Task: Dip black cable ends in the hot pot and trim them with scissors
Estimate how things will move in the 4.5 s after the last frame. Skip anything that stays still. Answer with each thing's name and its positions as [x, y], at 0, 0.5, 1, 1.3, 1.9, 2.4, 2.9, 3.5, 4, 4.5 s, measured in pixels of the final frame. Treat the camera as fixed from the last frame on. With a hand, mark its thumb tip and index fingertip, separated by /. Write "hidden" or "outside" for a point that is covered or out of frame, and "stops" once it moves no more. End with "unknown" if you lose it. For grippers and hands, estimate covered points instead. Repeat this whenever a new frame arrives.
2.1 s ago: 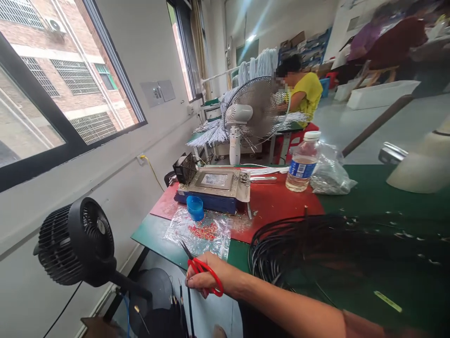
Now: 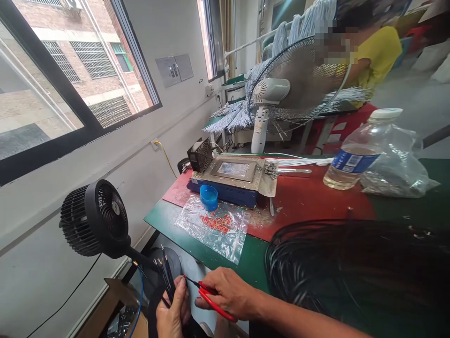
red-handled scissors: [207, 295] [208, 293] [210, 274] [210, 280] [213, 279] [213, 283] stops
bunch of black cables: [169, 284] [170, 282] [183, 290] [183, 290] [187, 287] [188, 288] [190, 294] [186, 291] stops
single black cable: [184, 289] [185, 288] [199, 297] hidden hidden hidden hidden hidden hidden hidden
left hand: [185, 277]/[182, 277] [186, 278]/[184, 277] [198, 293]/[200, 289] [199, 293]/[201, 293] [200, 297]/[207, 309] [200, 299]/[207, 321] [203, 300]/[207, 311] [199, 296]/[203, 304] stops
right hand: [197, 305]/[219, 300] [201, 299]/[222, 299] [197, 276]/[207, 297] [198, 290]/[212, 301] [198, 283]/[213, 305] [199, 289]/[213, 311] [202, 294]/[215, 311] [198, 287]/[213, 310] [200, 290]/[214, 311] [200, 289]/[214, 314]

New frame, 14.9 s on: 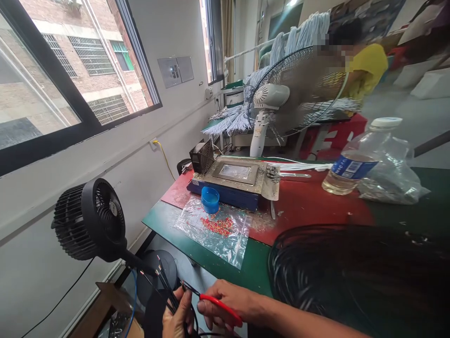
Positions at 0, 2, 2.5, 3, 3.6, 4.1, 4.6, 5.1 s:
red-handled scissors: [210, 301] [215, 278] [218, 280] [216, 296] [215, 310] [217, 286] [218, 294] [220, 289]
bunch of black cables: [169, 293] hidden hidden hidden [174, 299] [181, 299] [189, 298] [191, 297]
single black cable: [190, 305] [204, 297] [206, 305] [198, 304] [190, 302] [199, 303] hidden hidden
right hand: [199, 309]/[212, 329] [205, 308]/[201, 295] [207, 298]/[210, 301] [202, 304]/[216, 305] [204, 319]/[227, 316] [204, 290]/[215, 315] [206, 305]/[217, 318] [206, 297]/[223, 321]

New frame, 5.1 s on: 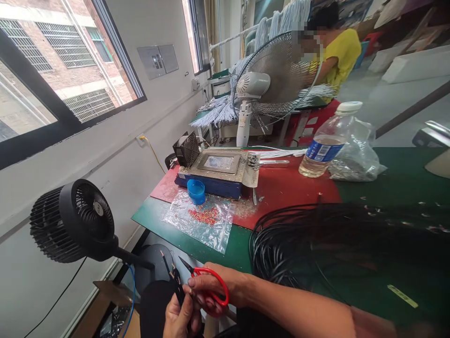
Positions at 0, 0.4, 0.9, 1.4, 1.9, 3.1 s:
left hand: [190, 293]/[194, 298] [187, 287]/[194, 300] [185, 284]/[194, 299] [186, 284]/[194, 301] [185, 284]/[195, 302] [181, 283]/[187, 287]
right hand: [188, 283]/[204, 302] [188, 280]/[201, 303] [189, 289]/[197, 305] [188, 281]/[198, 302] [188, 286]/[198, 304] [187, 285]/[198, 290]

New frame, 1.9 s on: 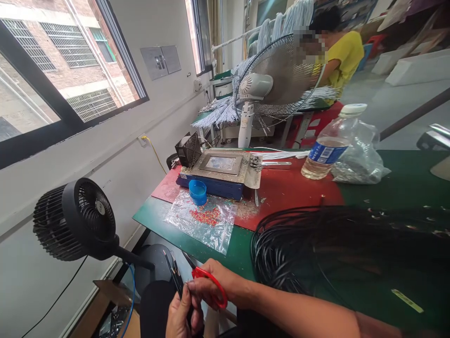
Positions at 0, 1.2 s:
left hand: [186, 284]/[196, 302] [182, 283]/[188, 287]
right hand: [190, 286]/[200, 304] [189, 285]/[200, 290]

